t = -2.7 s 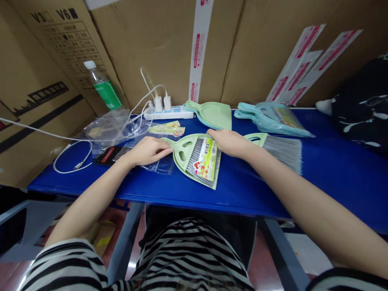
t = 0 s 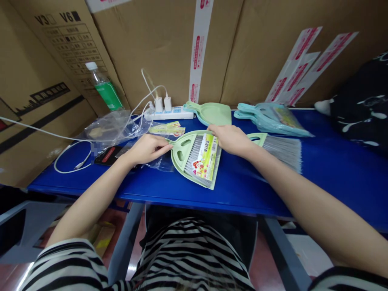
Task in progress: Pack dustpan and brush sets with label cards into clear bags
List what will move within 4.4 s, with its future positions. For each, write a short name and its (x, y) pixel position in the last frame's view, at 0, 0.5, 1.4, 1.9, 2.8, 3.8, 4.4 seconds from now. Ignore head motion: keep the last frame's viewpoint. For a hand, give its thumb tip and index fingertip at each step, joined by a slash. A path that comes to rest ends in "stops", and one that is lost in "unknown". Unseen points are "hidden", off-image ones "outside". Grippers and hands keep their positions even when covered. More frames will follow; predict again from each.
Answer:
left hand: (173, 147)/(160, 157) (175, 153)/(165, 163) (158, 134)/(159, 135) (145, 134)/(146, 131) (149, 135)/(151, 129) stops

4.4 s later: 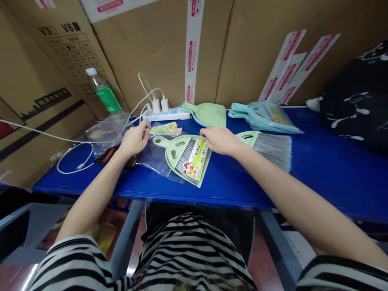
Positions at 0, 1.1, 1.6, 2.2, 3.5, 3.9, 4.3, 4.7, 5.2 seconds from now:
green dustpan and brush set: (184, 156) (184, 156) (185, 156) (185, 156) (179, 157) (185, 151) (184, 150) (183, 149) (181, 148)
colorful label card: (196, 159) (196, 159) (196, 159) (197, 159) (190, 160) (199, 152) (200, 150) stops
clear plastic bag: (155, 158) (155, 158) (155, 158) (155, 157) (156, 157) (160, 155) (162, 154) stops
left hand: (145, 134)/(151, 129) (147, 135)/(151, 130) (147, 135)/(152, 130) (145, 134)/(151, 127) (147, 139)/(153, 128) (151, 143)/(158, 134) (150, 142)/(155, 134) stops
right hand: (207, 138)/(200, 140) (206, 138)/(199, 140) (206, 139)/(200, 140) (207, 137)/(202, 140) (197, 137)/(199, 142) (199, 126)/(194, 130) (199, 135)/(197, 124) (200, 134)/(198, 121) (198, 137)/(194, 121)

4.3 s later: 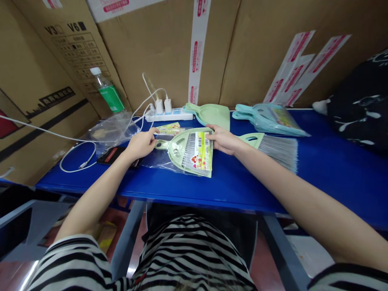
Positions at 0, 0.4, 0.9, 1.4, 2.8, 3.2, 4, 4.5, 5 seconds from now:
clear plastic bag: (164, 154) (165, 154) (166, 153) (168, 152) (170, 152) (171, 152) stops
left hand: (153, 142)/(158, 134) (152, 141)/(157, 134) (151, 140)/(155, 133) (150, 139)/(154, 133) stops
right hand: (202, 136)/(200, 124) (203, 135)/(201, 121) (201, 138)/(197, 122) (201, 139)/(197, 125) (200, 138)/(197, 125) (200, 137)/(194, 128) (199, 140)/(193, 133) stops

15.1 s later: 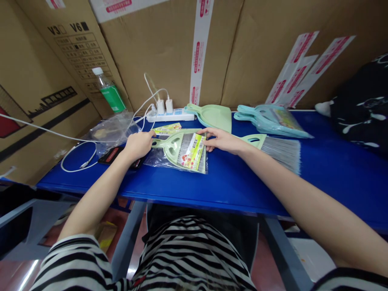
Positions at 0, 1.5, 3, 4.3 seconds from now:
colorful label card: (193, 151) (197, 153) (195, 152) (183, 150)
right hand: (200, 143)/(195, 136) (200, 144)/(195, 138) (212, 145)/(211, 143) (209, 143)/(207, 140)

